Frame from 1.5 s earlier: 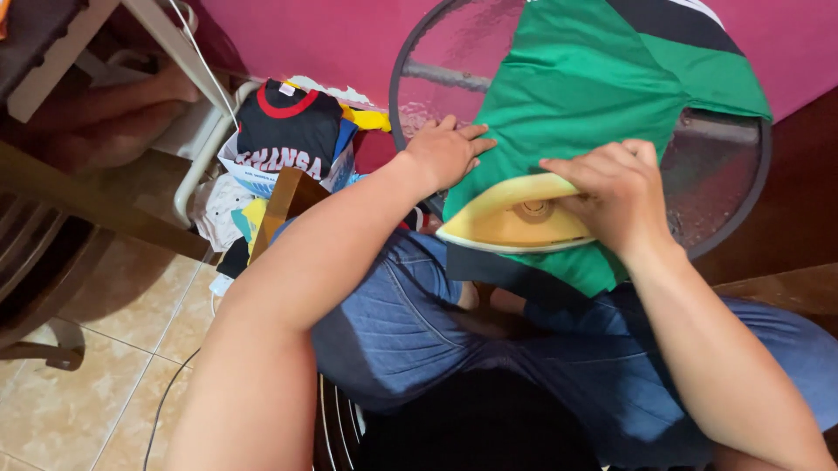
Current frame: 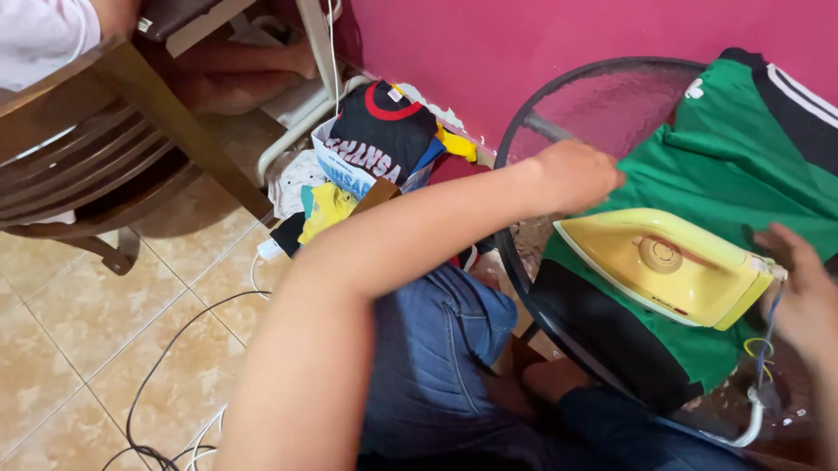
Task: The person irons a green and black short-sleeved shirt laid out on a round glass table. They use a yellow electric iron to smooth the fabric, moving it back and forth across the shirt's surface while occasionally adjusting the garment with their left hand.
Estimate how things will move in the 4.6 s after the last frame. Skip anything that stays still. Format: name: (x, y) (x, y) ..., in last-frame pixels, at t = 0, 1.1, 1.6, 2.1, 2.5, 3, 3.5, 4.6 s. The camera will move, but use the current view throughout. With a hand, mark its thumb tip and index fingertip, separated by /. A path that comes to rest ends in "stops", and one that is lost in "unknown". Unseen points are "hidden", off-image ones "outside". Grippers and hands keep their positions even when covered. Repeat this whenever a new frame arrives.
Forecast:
yellow electric iron: (665, 264) (671, 254) (646, 259) (663, 248) (669, 251) (666, 256) (649, 264) (758, 295)
green and black shirt: (720, 209) (722, 205) (738, 214) (742, 218) (744, 225) (746, 237) (738, 235) (739, 272)
left hand: (596, 186)/(608, 192) (564, 288)/(564, 294) (565, 310)/(564, 304) (558, 306)/(545, 306) (562, 312)/(558, 313) (564, 336)/(557, 349) (560, 344)/(561, 352) (589, 328)/(614, 280)
right hand: (763, 278)/(774, 229) (710, 285)/(748, 266) (706, 295)/(728, 265) (704, 292)/(741, 261) (706, 293)/(745, 262) (713, 295)/(748, 261) (707, 293)/(741, 257) (819, 335)/outside

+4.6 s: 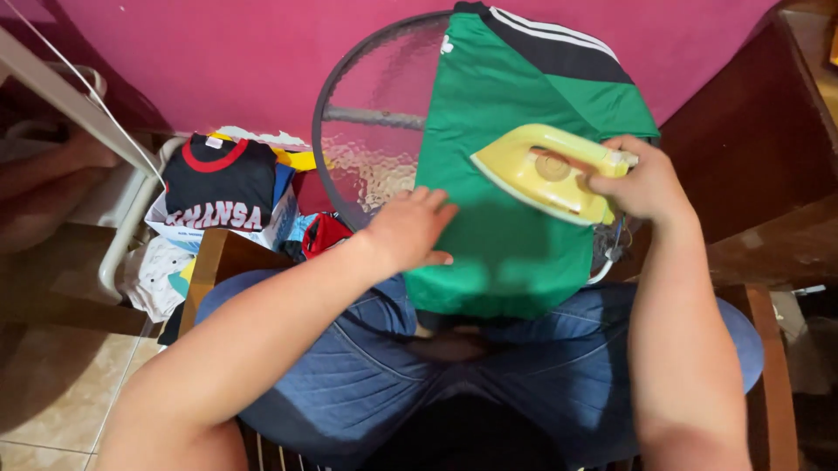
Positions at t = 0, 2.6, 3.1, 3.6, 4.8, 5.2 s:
yellow electric iron: (551, 173) (505, 143) stops
left hand: (452, 264)/(450, 217) (537, 469)/(549, 456) unknown
right hand: (588, 181)/(599, 164) (527, 140)/(550, 132) (524, 143)/(547, 133) (526, 143)/(548, 134) (527, 144)/(549, 135) (531, 144)/(552, 141)

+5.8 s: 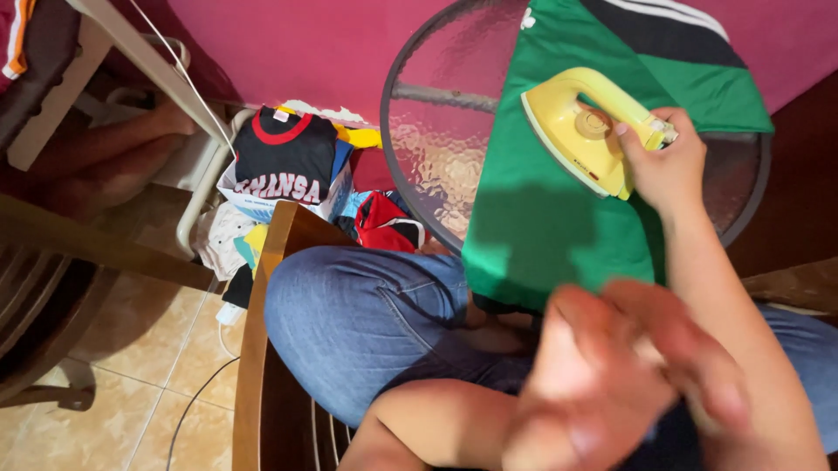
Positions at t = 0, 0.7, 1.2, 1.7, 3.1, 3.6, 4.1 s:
right hand: (623, 127)/(647, 125) (621, 125)/(644, 124) (621, 126)/(644, 125) (620, 125)/(645, 123) (619, 130)/(645, 129) (623, 132)/(647, 131) (631, 125)/(703, 77)

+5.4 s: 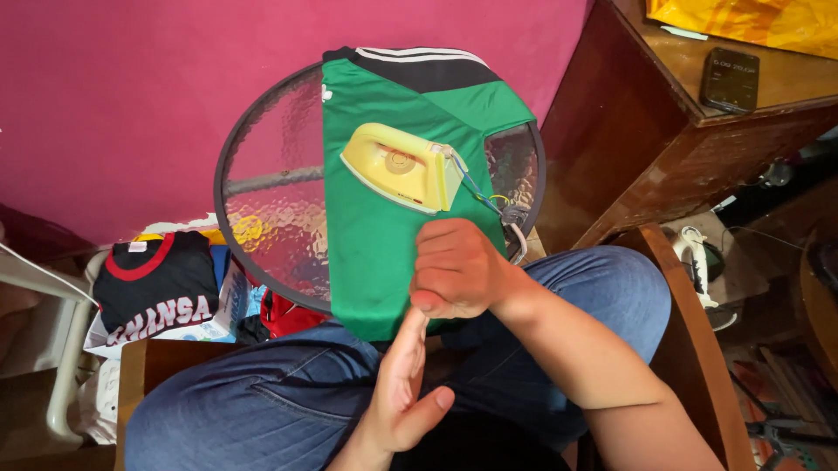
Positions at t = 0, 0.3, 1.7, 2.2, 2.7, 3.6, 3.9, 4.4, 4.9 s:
yellow electric iron: (399, 167) (399, 167) (392, 161) (394, 161) (397, 167) (402, 159) (428, 183) (431, 160) (399, 161)
right hand: (420, 303)/(425, 291) (417, 301)/(412, 284) (427, 180)/(436, 127) (417, 181)/(430, 128) (420, 183)/(433, 135) (412, 181)/(434, 144) (445, 201)/(465, 163) (443, 182)/(467, 149) (425, 183)/(430, 144)

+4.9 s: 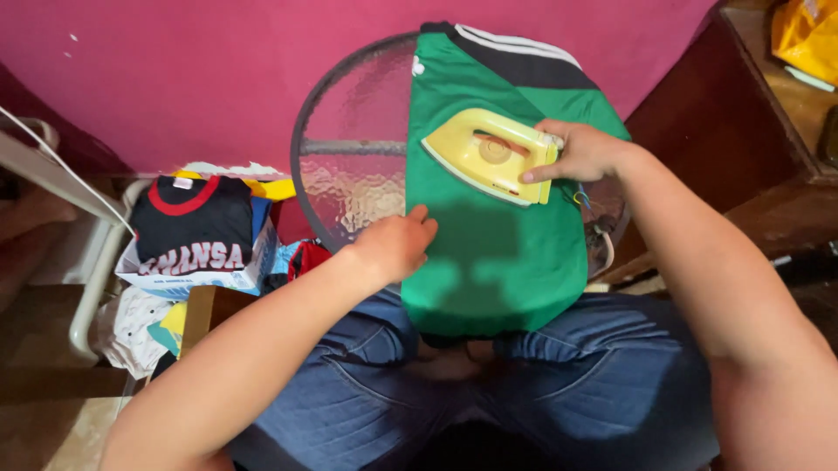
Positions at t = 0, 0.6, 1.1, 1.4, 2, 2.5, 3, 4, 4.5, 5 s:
yellow electric iron: (494, 156) (472, 167) (556, 172) (556, 170) (555, 171) (549, 179) (519, 181) (480, 139) (450, 100) (450, 88)
green and black shirt: (501, 183) (510, 191) (516, 197) (513, 193) (508, 193) (505, 194) (505, 202) (501, 194) (487, 185) (487, 182)
left hand: (421, 258)/(424, 235) (420, 252)/(424, 235) (431, 248)/(433, 229) (434, 229)/(447, 211) (421, 230)/(436, 219) (412, 244)/(424, 236) (412, 260)/(423, 237) (414, 256)/(431, 223) (416, 240)/(432, 223) (420, 248)/(438, 222)
right hand: (520, 185)/(530, 145) (499, 192)/(504, 151) (553, 192)/(586, 167) (553, 191)/(585, 168) (556, 194)/(586, 170) (553, 212)/(578, 178) (544, 202)/(548, 168) (494, 150)/(514, 120) (470, 105)/(488, 86) (466, 93)/(480, 79)

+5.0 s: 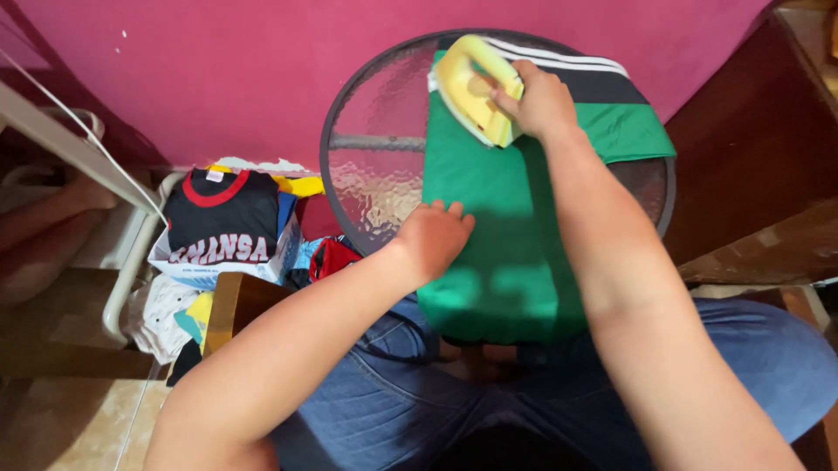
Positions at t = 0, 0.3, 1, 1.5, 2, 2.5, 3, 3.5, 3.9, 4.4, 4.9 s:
yellow electric iron: (479, 89) (567, 94) (580, 140) (575, 135) (559, 144) (506, 179) (556, 125) (483, 117) (514, 118) (609, 136) (598, 133)
green and black shirt: (513, 186) (526, 188) (530, 202) (526, 205) (516, 209) (482, 225) (476, 218) (469, 217) (473, 215) (466, 217) (466, 219)
left hand: (441, 250)/(461, 225) (443, 239)/(458, 225) (449, 219)/(438, 200) (450, 166)/(451, 147) (437, 186)/(449, 153) (386, 208)/(380, 193) (408, 200)/(415, 173) (408, 198)/(406, 162) (405, 196)/(400, 163) (403, 196)/(399, 164) (406, 202)/(397, 186)
right hand: (495, 94)/(511, 80) (577, 84)/(609, 83) (604, 166)/(626, 120) (594, 161)/(616, 118) (578, 188)/(602, 132) (529, 211)/(545, 167) (556, 149)/(587, 128) (504, 131)/(518, 103) (535, 126)/(549, 98) (617, 158)/(644, 129) (620, 148)/(639, 132)

